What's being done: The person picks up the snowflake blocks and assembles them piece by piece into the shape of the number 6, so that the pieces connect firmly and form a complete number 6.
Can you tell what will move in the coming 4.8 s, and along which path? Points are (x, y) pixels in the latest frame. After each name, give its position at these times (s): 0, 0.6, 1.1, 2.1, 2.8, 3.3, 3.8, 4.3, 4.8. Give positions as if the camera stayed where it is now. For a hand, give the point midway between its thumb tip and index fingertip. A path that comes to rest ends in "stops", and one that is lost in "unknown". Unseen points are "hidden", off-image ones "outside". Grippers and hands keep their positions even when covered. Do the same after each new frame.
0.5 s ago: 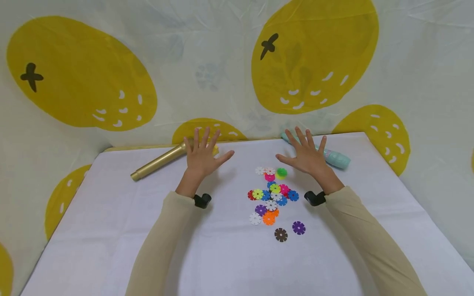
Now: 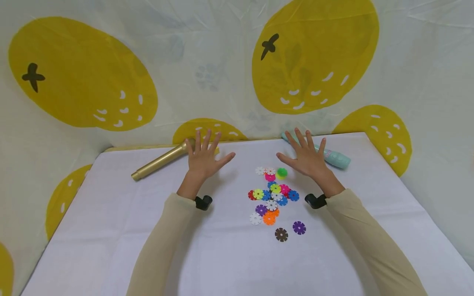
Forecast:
neon yellow snowflake block: (276, 189) (276, 189) (276, 189) (274, 187) (275, 188) (272, 186) (267, 185) stops
left hand: (231, 144) (241, 152) (250, 165) (262, 195) (261, 196) (260, 190) stops
right hand: (288, 143) (281, 155) (277, 170) (280, 190) (281, 187) (279, 184) (276, 184) (275, 187) (274, 189)

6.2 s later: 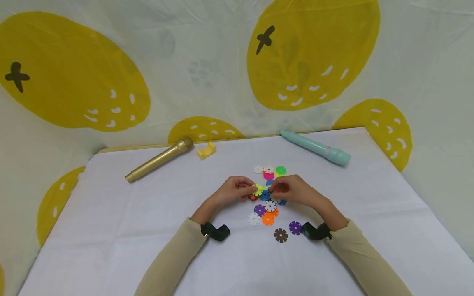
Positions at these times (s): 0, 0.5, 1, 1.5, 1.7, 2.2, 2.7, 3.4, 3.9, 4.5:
neon yellow snowflake block: (264, 187) (258, 186) (258, 185) (258, 185) (260, 184) (260, 185) (258, 188) (259, 186) (258, 183) (258, 180)
white snowflake block: (270, 206) (270, 205) (269, 197) (271, 184) (272, 180) (271, 182) (268, 185) (266, 183) (262, 176) (261, 173)
right hand: (276, 196) (273, 208) (274, 198) (277, 181) (278, 178) (277, 178) (275, 180) (274, 179) (277, 183) (280, 194)

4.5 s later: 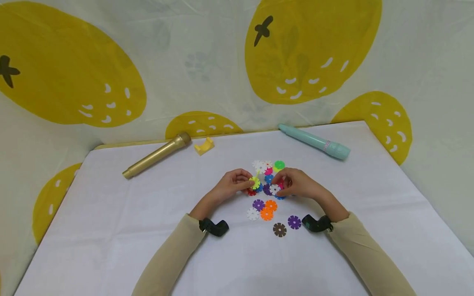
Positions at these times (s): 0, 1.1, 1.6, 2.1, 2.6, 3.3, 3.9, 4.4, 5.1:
neon yellow snowflake block: (255, 183) (255, 186) (256, 187) (250, 193) (250, 199) stops
neon yellow snowflake block: (257, 176) (259, 179) (259, 181) (254, 186) (253, 191) stops
white snowflake block: (260, 169) (263, 171) (264, 174) (259, 178) (258, 182) stops
white snowflake block: (275, 189) (274, 169) (273, 173) (268, 176) (266, 178) stops
right hand: (279, 189) (281, 171) (279, 175) (274, 179) (273, 180) (272, 181) (279, 183) (286, 183) (284, 178)

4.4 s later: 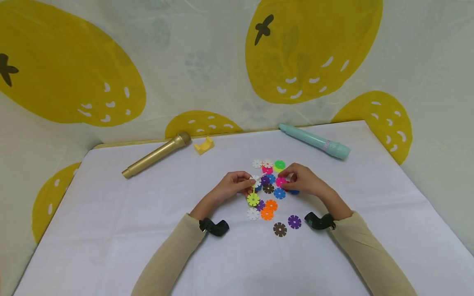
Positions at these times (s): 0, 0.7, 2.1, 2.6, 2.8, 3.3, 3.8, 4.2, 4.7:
pink snowflake block: (281, 182) (280, 180) (271, 177) (272, 178) (271, 179) (269, 173) (263, 166) stops
blue snowflake block: (279, 193) (279, 193) (279, 193) (279, 193) (279, 193) (279, 193) (279, 193) (280, 193) (276, 180)
right hand: (286, 183) (285, 177) (277, 174) (275, 176) (275, 176) (276, 173) (281, 188) (284, 193) (283, 180)

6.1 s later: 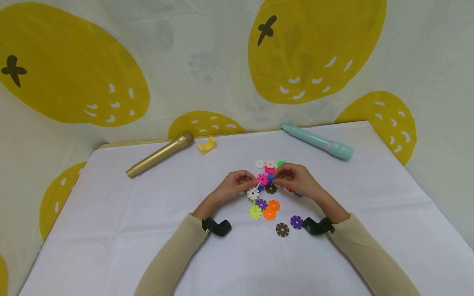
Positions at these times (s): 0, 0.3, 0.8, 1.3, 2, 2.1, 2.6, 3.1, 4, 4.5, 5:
brown snowflake block: (271, 188) (271, 188) (271, 188) (271, 188) (271, 188) (272, 188) (272, 190) (275, 188) (275, 176) (275, 176) (269, 178)
right hand: (279, 180) (278, 181) (276, 183) (276, 184) (275, 189) (275, 189) (279, 192) (280, 190) (280, 172) (280, 173) (276, 176)

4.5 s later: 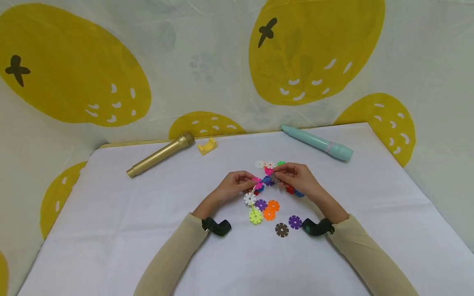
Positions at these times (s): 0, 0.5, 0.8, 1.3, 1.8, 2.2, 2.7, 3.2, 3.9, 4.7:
neon yellow snowflake block: (256, 216) (255, 218) (256, 221) (259, 217) (259, 215) (260, 216) (260, 216) (261, 216) (270, 224) (265, 230)
neon yellow snowflake block: (253, 208) (252, 209) (252, 212) (254, 209) (256, 208) (255, 209) (256, 208) (257, 208) (264, 218) (257, 223)
white snowflake block: (250, 198) (249, 200) (249, 203) (249, 200) (250, 200) (249, 200) (250, 200) (251, 200) (256, 212) (251, 216)
white snowflake block: (253, 190) (253, 192) (252, 194) (251, 191) (251, 190) (251, 190) (251, 190) (251, 191) (253, 203) (249, 207)
pink snowflake block: (258, 183) (258, 185) (256, 189) (254, 185) (254, 183) (254, 184) (254, 184) (253, 185) (252, 194) (248, 199)
blue snowflake block: (267, 180) (265, 182) (262, 184) (260, 181) (259, 178) (259, 178) (259, 177) (258, 179) (256, 187) (254, 190)
brown snowflake block: (275, 176) (269, 178) (266, 178) (266, 175) (265, 174) (265, 174) (265, 173) (265, 174) (261, 180) (259, 186)
orange snowflake block: (273, 206) (273, 206) (273, 206) (273, 206) (273, 205) (273, 204) (274, 188) (276, 175) (272, 179) (268, 185)
right hand: (279, 173) (276, 177) (274, 176) (279, 186) (278, 205) (279, 202) (279, 186) (283, 175) (278, 181) (273, 187)

